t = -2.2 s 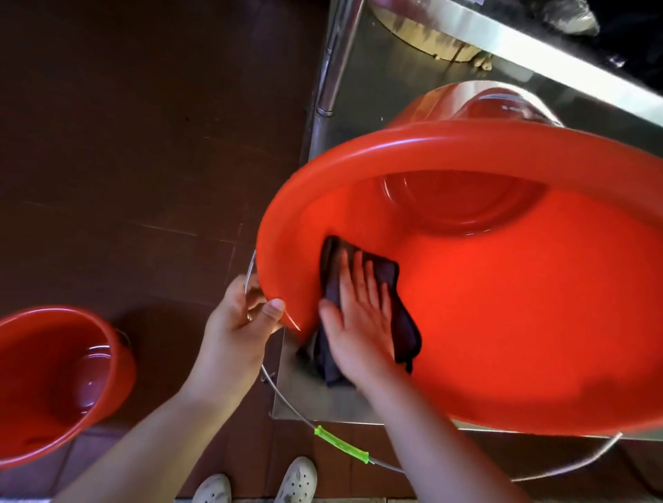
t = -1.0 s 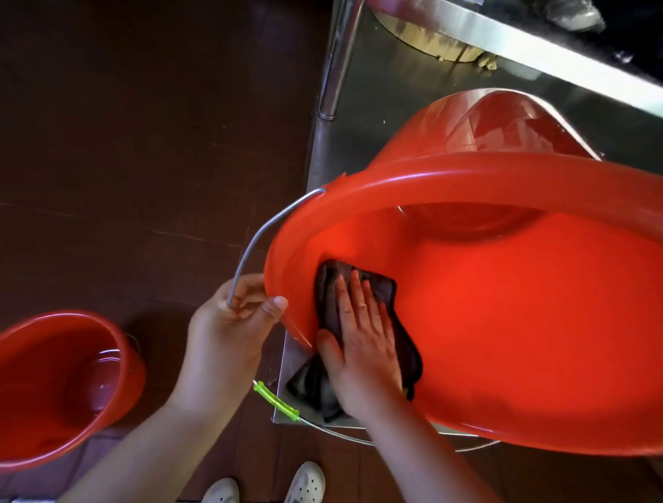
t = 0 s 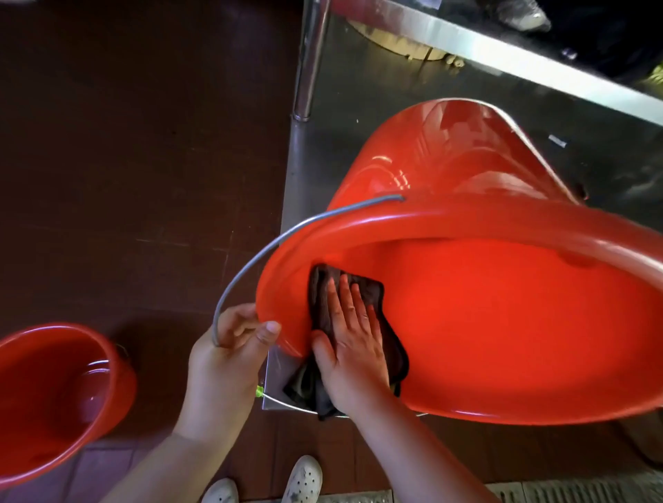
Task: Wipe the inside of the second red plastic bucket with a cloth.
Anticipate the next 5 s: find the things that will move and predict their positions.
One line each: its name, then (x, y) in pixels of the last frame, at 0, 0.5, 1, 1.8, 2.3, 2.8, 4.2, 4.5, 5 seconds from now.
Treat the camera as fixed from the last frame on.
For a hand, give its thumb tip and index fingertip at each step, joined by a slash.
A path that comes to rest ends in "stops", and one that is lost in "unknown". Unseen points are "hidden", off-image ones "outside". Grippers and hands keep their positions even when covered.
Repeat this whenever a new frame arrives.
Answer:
red plastic bucket: (461, 264) (497, 281) (487, 240) (524, 252) (537, 154) (526, 145) (489, 135) (498, 118) (505, 114)
dark gray and green cloth: (349, 340) (439, 326) (337, 307) (381, 301) (417, 183) (384, 225) (416, 225) (433, 162) (392, 217)
left hand: (274, 326)/(270, 309) (281, 294)/(271, 296) (275, 255)/(264, 277) (275, 130)/(213, 79) (327, 103)/outside (337, 80)/outside (301, 72)/(294, 7) (302, 69)/(299, 6) (312, 53)/outside
right hand: (316, 333)/(333, 282) (393, 313)/(400, 278) (308, 269)/(314, 218) (364, 280)/(364, 255) (410, 161)/(413, 137) (369, 231)/(343, 210) (416, 227)/(420, 196) (441, 166)/(437, 138) (361, 229)/(349, 224)

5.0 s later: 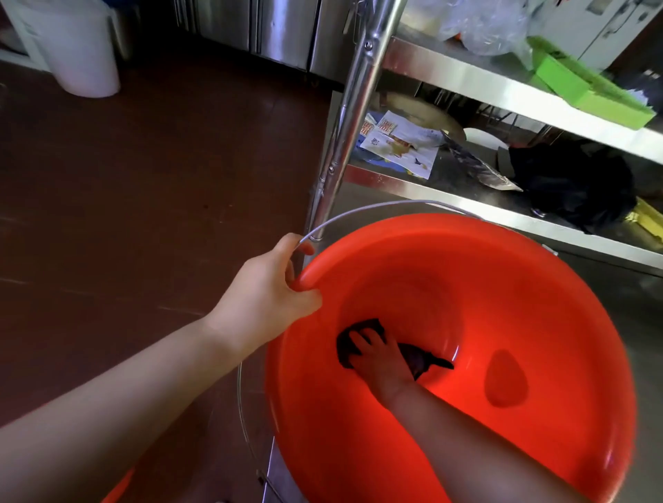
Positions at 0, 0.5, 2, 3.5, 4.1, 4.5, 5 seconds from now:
red plastic bucket: (448, 365) (450, 377) (459, 392) (429, 367) (405, 373) (414, 375) (426, 381)
dark gray and green cloth: (385, 351) (410, 313) (349, 343) (540, 275) (475, 260) (515, 271) (473, 254)
left hand: (317, 293)/(317, 256) (317, 303)/(317, 269) (334, 304)/(329, 270) (363, 308)/(329, 209) (359, 253)/(347, 241) (305, 290)/(306, 275) (386, 245)/(374, 236)
right hand: (357, 361)/(348, 352) (386, 320)/(388, 286) (353, 337)/(365, 307) (493, 266)/(533, 222) (428, 257)/(462, 204) (471, 242)/(502, 193) (429, 251)/(455, 198)

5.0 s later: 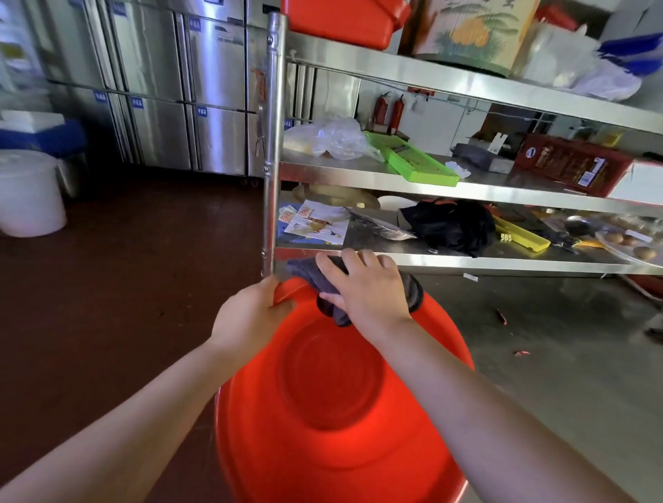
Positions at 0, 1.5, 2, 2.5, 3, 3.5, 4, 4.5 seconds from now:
red plastic bucket: (342, 392) (323, 374) (342, 387) (321, 375) (349, 387) (336, 383) (344, 370) (338, 385)
dark gray and green cloth: (352, 288) (399, 307) (370, 288) (398, 308) (371, 285) (409, 305) (490, 332) (484, 397)
left hand: (291, 298)/(281, 293) (257, 296)/(246, 306) (306, 285)/(287, 285) (264, 287)/(246, 281) (300, 296)/(300, 289) (281, 292)/(282, 289) (273, 318)/(270, 317) (304, 418)/(295, 349)
right hand: (325, 294)/(328, 255) (399, 314)/(407, 269) (358, 291)/(362, 248) (399, 306)/(411, 271) (370, 281)/(362, 244) (418, 306)/(417, 267) (517, 322)/(510, 289) (504, 385)/(496, 350)

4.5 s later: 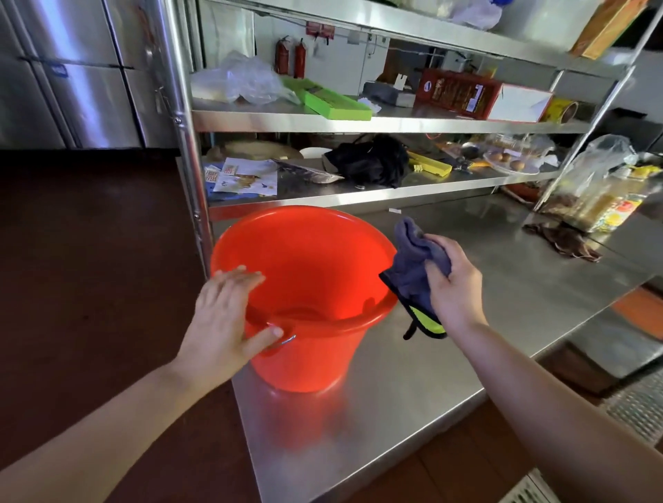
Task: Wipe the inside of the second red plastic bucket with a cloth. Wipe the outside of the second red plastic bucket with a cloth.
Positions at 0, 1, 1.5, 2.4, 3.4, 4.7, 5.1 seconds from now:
red plastic bucket: (305, 298) (348, 345) (338, 343) (341, 343) (334, 342) (338, 341) (336, 350)
dark gray and green cloth: (417, 276) (363, 289) (362, 308) (365, 290) (389, 382) (385, 378) (346, 289)
left hand: (282, 329)/(259, 279) (291, 270)/(299, 264) (271, 276)/(277, 270) (291, 247)/(298, 256) (299, 241)/(293, 250) (302, 244)/(305, 259) (286, 249)/(295, 253)
right hand: (430, 264)/(421, 238) (358, 319)/(340, 275) (347, 283)/(355, 266) (311, 322)/(324, 309) (365, 420)/(333, 371) (370, 415)/(335, 385) (318, 296)/(298, 271)

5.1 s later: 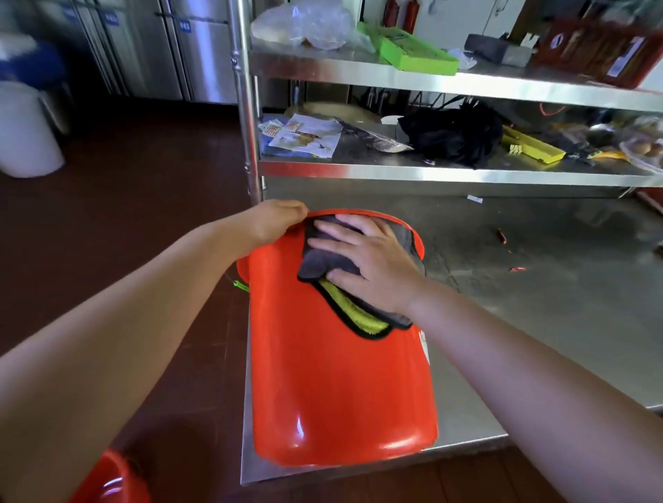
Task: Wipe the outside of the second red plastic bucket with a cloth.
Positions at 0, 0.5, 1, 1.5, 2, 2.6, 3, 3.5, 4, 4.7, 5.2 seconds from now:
red plastic bucket: (337, 337) (335, 336) (322, 333) (318, 332) (305, 329) (339, 321) (348, 320) (332, 320) (318, 321) (315, 323) (321, 322)
dark gray and green cloth: (360, 272) (380, 384) (352, 335) (344, 325) (335, 373) (360, 293) (382, 389) (357, 297) (346, 318) (339, 284) (355, 327)
left hand: (305, 213)/(316, 219) (322, 214)/(323, 219) (300, 205)/(304, 217) (276, 216)/(283, 227) (256, 212)/(261, 230) (279, 217)/(285, 225) (320, 198)/(329, 190) (309, 198)/(313, 207) (281, 202)/(283, 214) (262, 207)/(267, 223) (243, 226)/(255, 239)
right hand: (324, 272)/(309, 239) (346, 400)/(326, 348) (320, 348)/(293, 309) (305, 345)/(287, 297) (304, 400)/(273, 357) (322, 304)/(308, 262) (346, 434)/(320, 382) (324, 305)/(309, 266) (308, 329)/(293, 286) (312, 295)/(292, 259) (321, 344)/(300, 297)

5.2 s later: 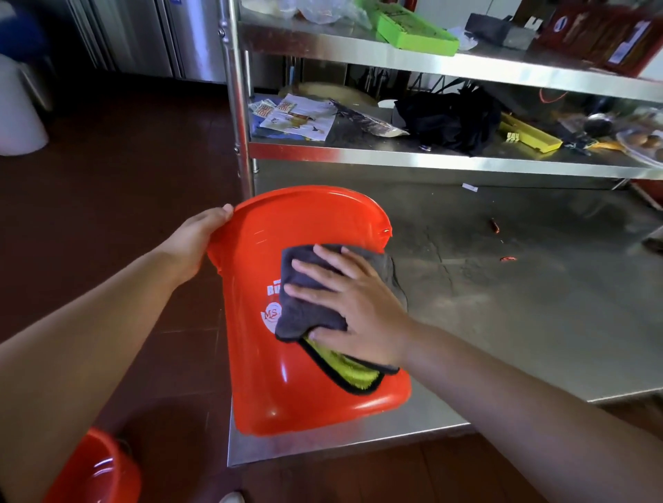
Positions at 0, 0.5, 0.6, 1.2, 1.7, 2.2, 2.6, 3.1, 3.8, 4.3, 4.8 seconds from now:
red plastic bucket: (309, 309) (314, 303) (310, 305) (304, 305) (291, 308) (317, 308) (329, 305) (331, 304) (329, 303) (337, 329) (329, 326)
dark gray and green cloth: (342, 314) (342, 358) (336, 346) (331, 281) (331, 342) (333, 259) (372, 362) (359, 306) (375, 354) (384, 304) (369, 311)
left hand: (229, 209)/(241, 223) (300, 182)/(299, 187) (290, 180)/(288, 178) (275, 184)/(278, 192) (244, 181)/(246, 199) (233, 209)/(244, 230) (260, 198)/(271, 198) (318, 180)/(317, 187) (307, 183)/(305, 187) (299, 205)/(305, 213) (262, 213)/(266, 228)
right hand: (306, 330)/(286, 282) (303, 387)/(282, 335) (298, 367)/(278, 320) (293, 288)/(286, 244) (303, 353)/(281, 304) (294, 264)/(285, 224) (340, 390)/(322, 333) (326, 317)/(306, 276) (343, 370)/(327, 319) (357, 316)/(332, 276) (332, 324)/(312, 284)

